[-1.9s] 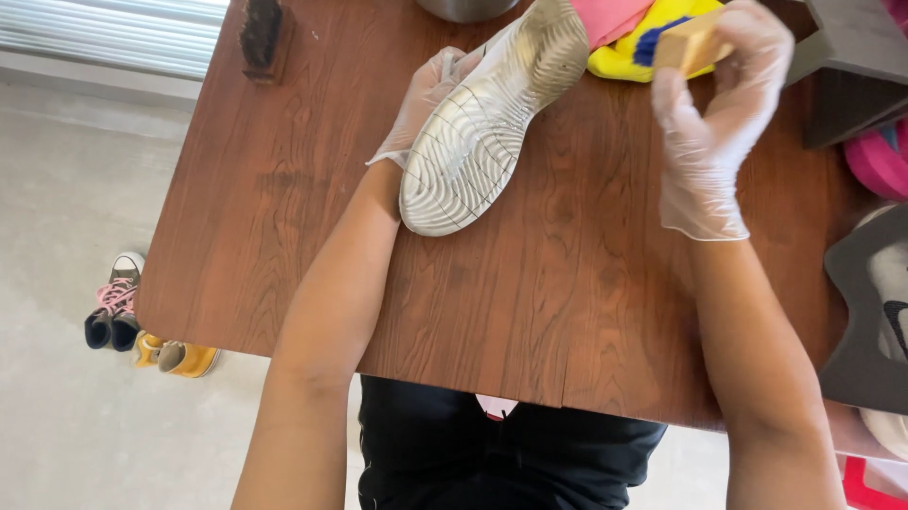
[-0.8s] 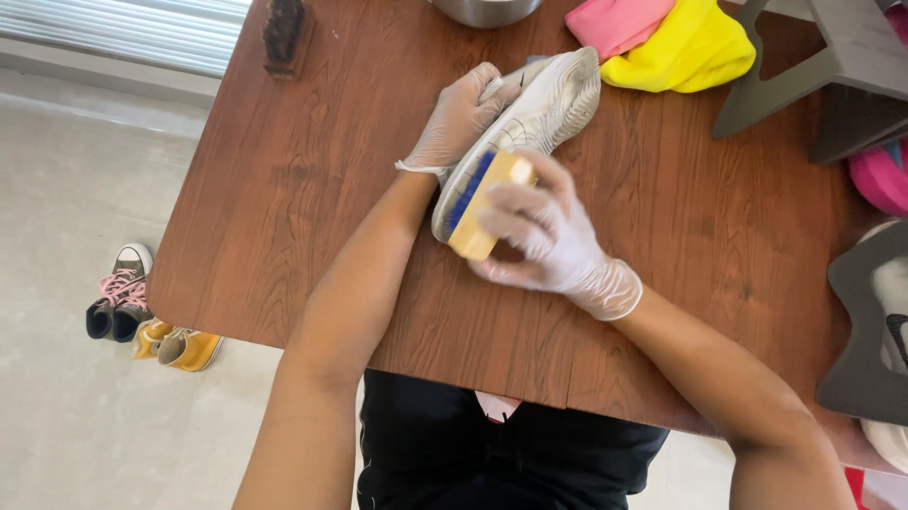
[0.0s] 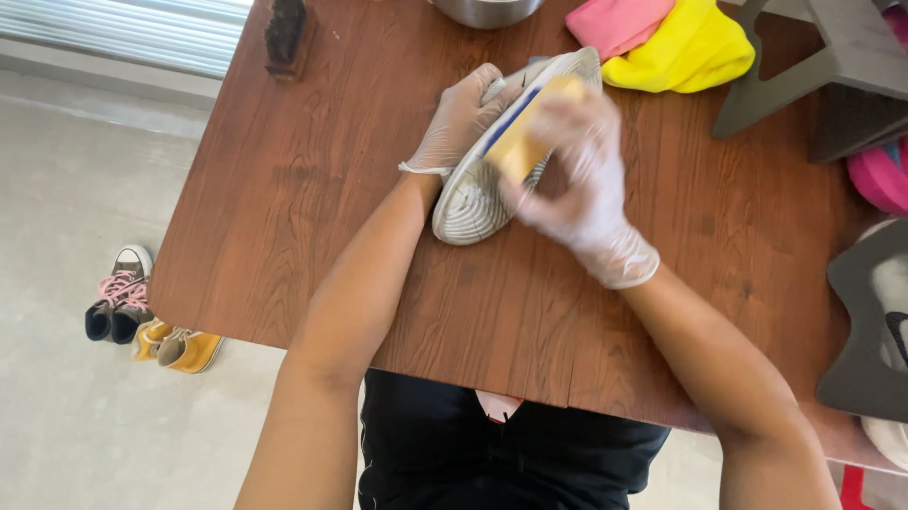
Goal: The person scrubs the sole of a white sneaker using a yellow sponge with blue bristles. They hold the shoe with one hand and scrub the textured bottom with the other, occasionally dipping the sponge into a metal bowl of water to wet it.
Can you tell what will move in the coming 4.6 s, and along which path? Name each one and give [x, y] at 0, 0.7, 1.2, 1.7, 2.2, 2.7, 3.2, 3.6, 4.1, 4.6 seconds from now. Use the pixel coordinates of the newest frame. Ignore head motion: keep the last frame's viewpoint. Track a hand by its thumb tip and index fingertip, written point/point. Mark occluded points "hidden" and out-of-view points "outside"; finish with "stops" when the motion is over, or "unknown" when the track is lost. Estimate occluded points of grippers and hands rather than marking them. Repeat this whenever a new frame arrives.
white sneaker: [505, 144] [515, 151] [524, 130] [523, 129] [503, 149] [503, 141] [511, 140] [495, 151] [501, 147] [515, 143]
yellow scrub brush with blue bristles: [531, 129] [552, 105] [487, 191] [476, 194] [533, 116] [493, 148] [446, 221] [531, 118] [515, 132] [436, 255]
left hand: [524, 86]/[498, 107] [516, 89]/[497, 107] [518, 86]/[493, 106] [517, 89]/[489, 107] [512, 85]/[494, 109] [516, 86]/[493, 107] [519, 87]/[495, 106] [508, 93]/[490, 109] [506, 95]/[490, 108] [515, 91]/[496, 107]
right hand: [488, 189]/[517, 145] [512, 137]/[545, 96] [459, 243]/[472, 209] [457, 220]/[469, 182] [505, 146]/[526, 97] [460, 206]/[456, 157] [432, 256]/[427, 231] [503, 154]/[524, 104] [479, 183]/[492, 139] [428, 288]/[423, 261]

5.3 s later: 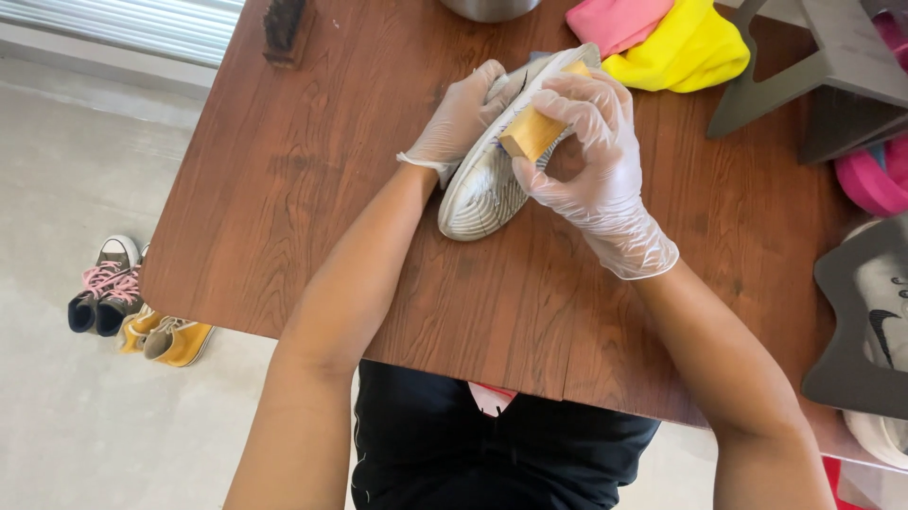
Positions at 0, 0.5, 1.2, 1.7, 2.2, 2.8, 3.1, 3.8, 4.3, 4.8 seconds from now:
white sneaker: [509, 142] [519, 139] [522, 135] [531, 133] [531, 133] [531, 133] [531, 133] [531, 133] [524, 139] [519, 121]
yellow scrub brush with blue bristles: [542, 118] [549, 118] [539, 134] [546, 137] [470, 273] [467, 280] [474, 297] [523, 289] [573, 136] [515, 157]
left hand: [512, 82]/[491, 101] [519, 82]/[510, 96] [526, 82]/[521, 81] [507, 53]/[501, 23] outside outside [526, 26]/outside [550, 65]/[555, 42] [509, 91]/[514, 93] [505, 72]/[525, 87]
right hand: [513, 148]/[540, 101] [519, 146]/[548, 105] [501, 169]/[535, 132] [515, 177]/[546, 128] [460, 321]/[443, 216] [461, 324]/[440, 206] [467, 349]/[433, 233] [527, 337]/[474, 235] [549, 171]/[577, 121] [489, 211]/[505, 161]

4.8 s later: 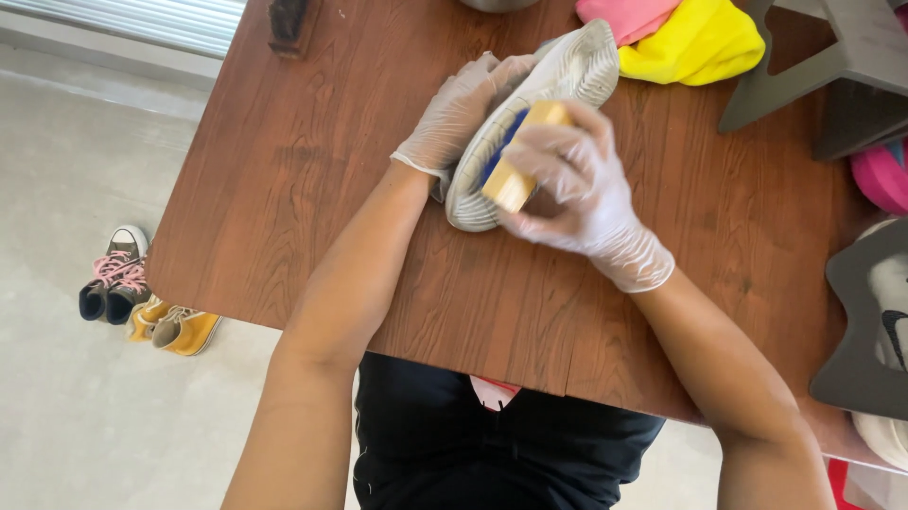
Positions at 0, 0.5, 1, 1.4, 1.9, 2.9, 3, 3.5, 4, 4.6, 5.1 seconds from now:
white sneaker: [525, 118] [531, 121] [526, 123] [518, 128] [537, 119] [529, 131] [531, 132] [528, 130] [541, 119] [542, 116] [533, 136]
yellow scrub brush with blue bristles: [521, 154] [507, 193] [522, 143] [546, 116] [490, 191] [584, 98] [587, 92] [559, 115] [494, 194] [505, 177] [592, 89]
left hand: [512, 68]/[532, 83] [536, 60]/[498, 102] [536, 63]/[497, 109] [535, 97]/[559, 49] [525, 114]/[536, 59] [513, 121]/[546, 75] [509, 118]/[546, 78] [512, 121]/[545, 76] [506, 120]/[538, 80] [509, 119]/[538, 81] [516, 115]/[550, 72]
right hand: [494, 209]/[510, 158] [489, 233]/[491, 184] [497, 179]/[518, 128] [506, 168]/[519, 122] [465, 226]/[467, 187] [542, 130]/[561, 82] [559, 119]/[575, 72] [525, 155]/[529, 122] [470, 227]/[467, 205] [486, 193]/[487, 162] [560, 107]/[578, 61]

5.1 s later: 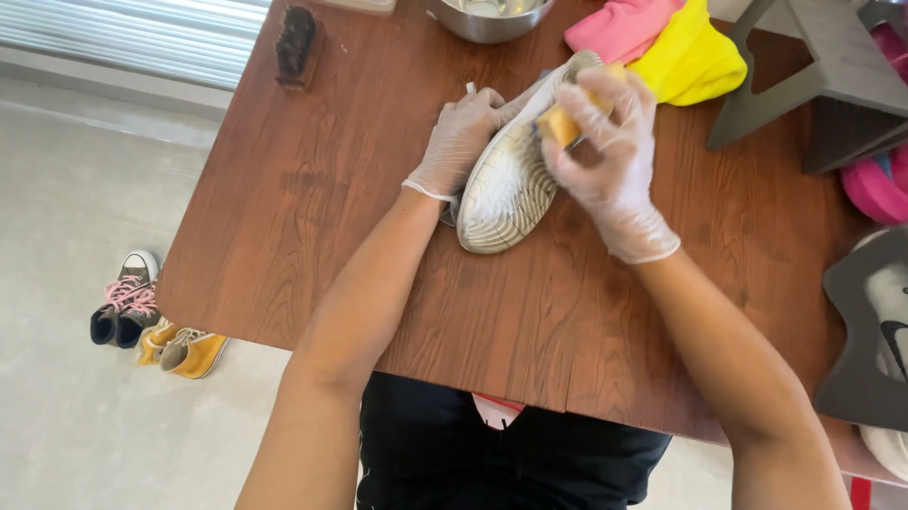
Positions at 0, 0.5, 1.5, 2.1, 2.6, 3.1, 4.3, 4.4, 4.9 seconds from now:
white sneaker: [524, 154] [532, 136] [530, 136] [524, 148] [531, 146] [533, 145] [529, 143] [533, 134] [527, 144]
yellow scrub brush with blue bristles: [577, 109] [539, 157] [522, 183] [553, 134] [521, 139] [507, 152] [559, 150] [520, 195] [584, 102]
left hand: [509, 134]/[540, 93] [511, 137]/[539, 92] [506, 137]/[532, 95] [507, 136]/[531, 96] [513, 133]/[529, 102] [501, 129]/[496, 124] [509, 126]/[537, 87] stops
right hand: [548, 127]/[563, 84] [503, 200]/[505, 168] [499, 207]/[502, 176] [517, 158]/[533, 118] [492, 199]/[491, 157] [486, 221]/[477, 180] [536, 172]/[561, 126] [502, 217]/[521, 172] [561, 121]/[588, 72]

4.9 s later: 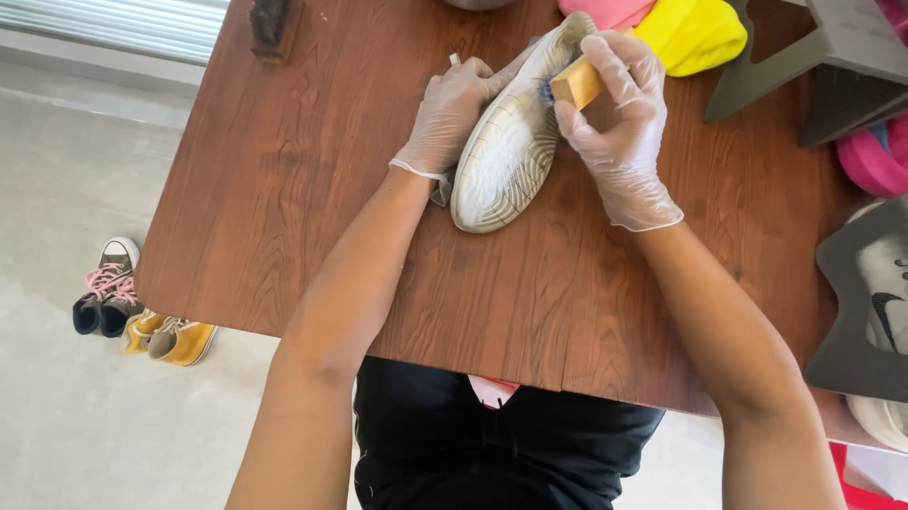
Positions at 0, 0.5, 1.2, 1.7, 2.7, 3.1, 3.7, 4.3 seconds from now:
yellow scrub brush with blue bristles: [582, 78] [497, 179] [515, 204] [550, 167] [519, 213] [576, 148] [597, 118] [548, 188]
right hand: [558, 98]/[587, 45] [471, 230]/[472, 178] [494, 253]/[496, 214] [522, 203]/[541, 159] [491, 257]/[505, 220] [550, 175]/[571, 138] [567, 151]/[588, 116] [522, 236]/[533, 197]

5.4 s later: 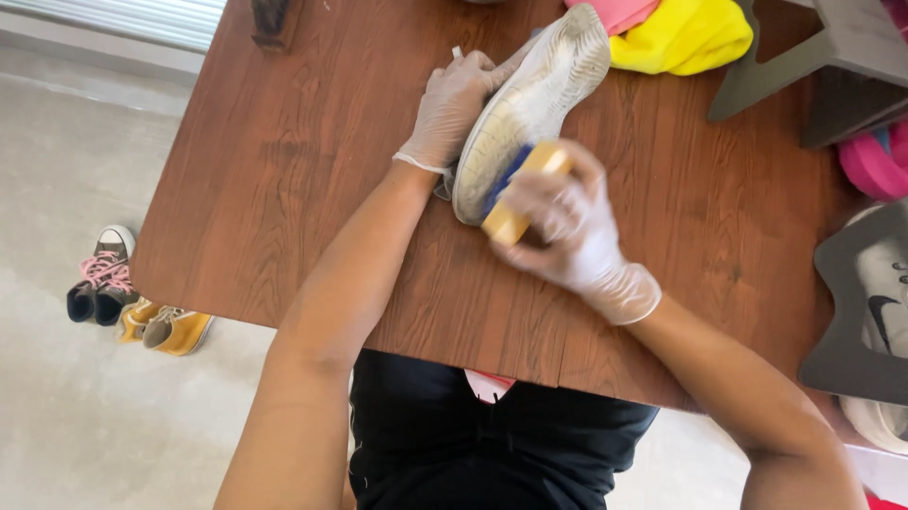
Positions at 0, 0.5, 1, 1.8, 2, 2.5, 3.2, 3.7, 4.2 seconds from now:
yellow scrub brush with blue bristles: [522, 191] [503, 201] [510, 215] [550, 192] [584, 157] [586, 146] [516, 220] [485, 376] [456, 328]
right hand: [499, 216]/[520, 185] [480, 232]/[498, 205] [482, 247]/[505, 212] [513, 232]/[533, 198] [558, 188]/[577, 153] [548, 186]/[568, 149] [491, 244]/[506, 214] [492, 370]/[429, 308] [461, 321]/[393, 266]

